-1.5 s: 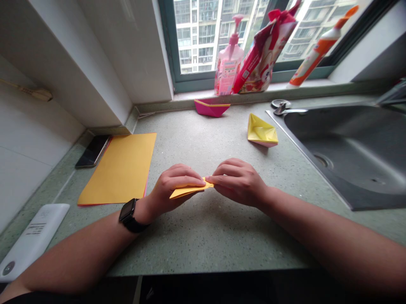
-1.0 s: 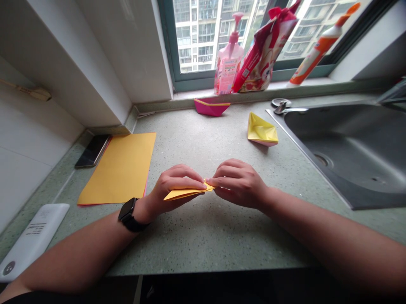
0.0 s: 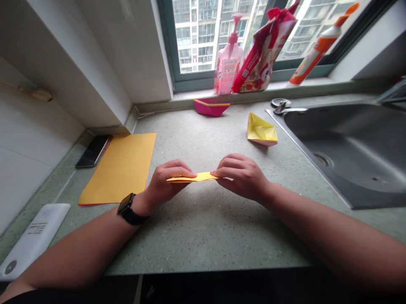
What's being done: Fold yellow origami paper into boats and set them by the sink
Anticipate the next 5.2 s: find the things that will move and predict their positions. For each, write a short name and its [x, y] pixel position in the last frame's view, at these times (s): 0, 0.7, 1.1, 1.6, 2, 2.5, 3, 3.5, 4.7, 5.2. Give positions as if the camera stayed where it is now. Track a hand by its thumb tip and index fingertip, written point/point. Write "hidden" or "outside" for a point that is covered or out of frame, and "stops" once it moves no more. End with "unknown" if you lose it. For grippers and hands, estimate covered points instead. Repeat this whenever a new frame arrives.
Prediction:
golden-yellow paper boat: [200, 177] [199, 168] [202, 163] [205, 154] [205, 156] [205, 161] [205, 175] [202, 166] [202, 177] [205, 184]
left hand: [197, 180]/[197, 180] [193, 172]/[190, 170] [194, 168]/[186, 174] [190, 165]/[185, 160] [191, 167]/[189, 163] [189, 165]/[187, 168] [194, 175]/[198, 174] [199, 178]/[193, 150] [192, 174]/[193, 155] [194, 178]/[200, 179]
right hand: [214, 175]/[213, 179] [216, 167]/[217, 169] [212, 171]/[213, 172] [217, 166]/[211, 163] [216, 166]/[213, 165] [230, 158]/[227, 156] [215, 175]/[212, 171] [211, 177]/[204, 168] [211, 170]/[208, 173] [212, 174]/[204, 174]

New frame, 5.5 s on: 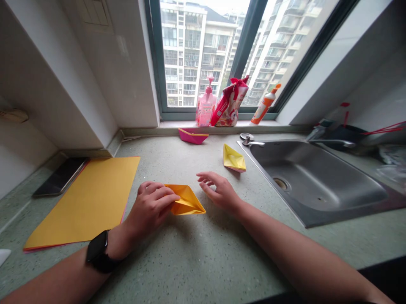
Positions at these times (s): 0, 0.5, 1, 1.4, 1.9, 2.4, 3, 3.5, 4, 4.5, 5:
golden-yellow paper boat: [184, 200] [172, 183] [169, 179] [156, 162] [159, 190] [160, 195] [165, 202] [162, 192] [167, 189] [169, 194] [170, 193]
pink paper boat: [193, 137] [193, 137] [191, 136] [185, 169] [177, 196] [174, 206] [174, 212] [175, 191] [181, 187] [184, 190] [177, 201]
left hand: [173, 201]/[179, 201] [163, 184]/[168, 187] [162, 181]/[166, 184] [153, 174]/[156, 173] [162, 191]/[164, 185] [163, 197]/[164, 190] [168, 204]/[172, 201] [165, 195]/[168, 191] [162, 194]/[163, 190] [165, 199]/[169, 198] [162, 196]/[164, 192]
right hand: [200, 184]/[195, 179] [196, 151]/[198, 140] [194, 141]/[194, 139] [193, 176]/[194, 175] [187, 200]/[187, 197] [184, 209]/[185, 205] [184, 210]/[183, 206] [183, 194]/[182, 182] [181, 197]/[178, 195] [181, 203]/[175, 201] [192, 189]/[188, 175]

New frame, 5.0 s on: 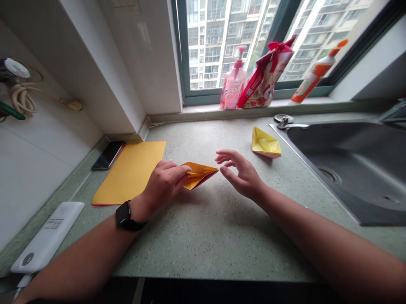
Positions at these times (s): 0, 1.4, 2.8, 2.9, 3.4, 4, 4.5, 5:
golden-yellow paper boat: [195, 173] [198, 167] [201, 166] [201, 167] [201, 169] [199, 157] [204, 152] [247, 125]
pink paper boat: [203, 180] [204, 174] [210, 171] [210, 172] [210, 177] [203, 165] [206, 161] [247, 134]
pale yellow paper boat: [265, 144] [266, 141] [269, 123] stops
left hand: [189, 175]/[190, 172] [187, 178]/[188, 178] [188, 178]/[188, 179] [189, 178]/[189, 179] [189, 176]/[189, 179] [184, 171]/[190, 158] [184, 172]/[190, 161] [187, 173]/[192, 164]
right hand: [218, 170]/[214, 156] [260, 149]/[268, 139] [269, 133]/[269, 126] [248, 142]/[240, 133] [217, 174]/[208, 162] [218, 163]/[210, 160] [225, 153]/[221, 153] [257, 136]/[254, 133]

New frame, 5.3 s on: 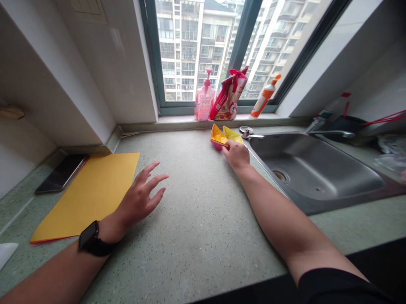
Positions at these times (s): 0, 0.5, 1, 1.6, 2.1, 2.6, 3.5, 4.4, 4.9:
left hand: [162, 188]/[168, 179] [163, 189]/[169, 179] [163, 189]/[169, 179] [159, 185]/[164, 188] [144, 175]/[137, 174] [129, 179]/[121, 175] [120, 187]/[116, 181] [109, 229]/[110, 222] [108, 230]/[112, 229]
right hand: [224, 148]/[225, 147] [222, 148]/[225, 143] [228, 142]/[231, 140] [190, 159]/[188, 162] [182, 182]/[180, 184] stops

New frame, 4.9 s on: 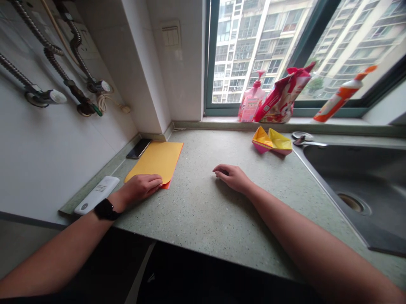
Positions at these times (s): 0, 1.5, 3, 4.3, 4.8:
yellow paper sheet: [157, 161] [161, 157] [210, 163] [212, 164] [211, 172]
left hand: [162, 188]/[162, 189] [157, 165]/[150, 167] [225, 194]/[221, 194] [197, 175]/[193, 175] [191, 177]/[195, 161]
right hand: [217, 174]/[213, 175] [216, 174]/[212, 175] [228, 197]/[221, 197] [236, 182]/[231, 184] [235, 185]/[243, 165]

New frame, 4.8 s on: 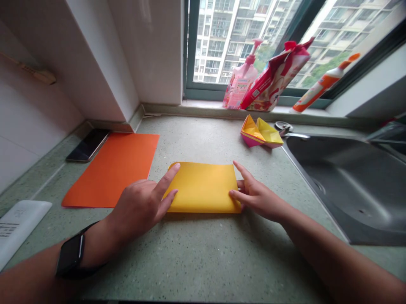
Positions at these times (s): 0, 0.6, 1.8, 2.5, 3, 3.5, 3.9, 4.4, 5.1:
yellow paper sheet: [203, 187] [198, 191] [201, 185] [201, 185] [201, 186] [201, 186] [201, 186] [201, 184] [202, 197]
left hand: [172, 191]/[176, 167] [192, 230]/[210, 226] [204, 219]/[218, 207] [202, 221]/[218, 209] [203, 221]/[217, 209] [202, 221]/[217, 210] [201, 221]/[217, 210] [205, 214]/[212, 198] [197, 224]/[208, 213]
right hand: [227, 191]/[232, 162] [226, 199]/[214, 181] [225, 188]/[219, 177] [226, 186]/[220, 179] [225, 186]/[219, 178] [226, 184]/[222, 176] [226, 184]/[221, 176] [226, 185]/[221, 176] [227, 196]/[222, 187]

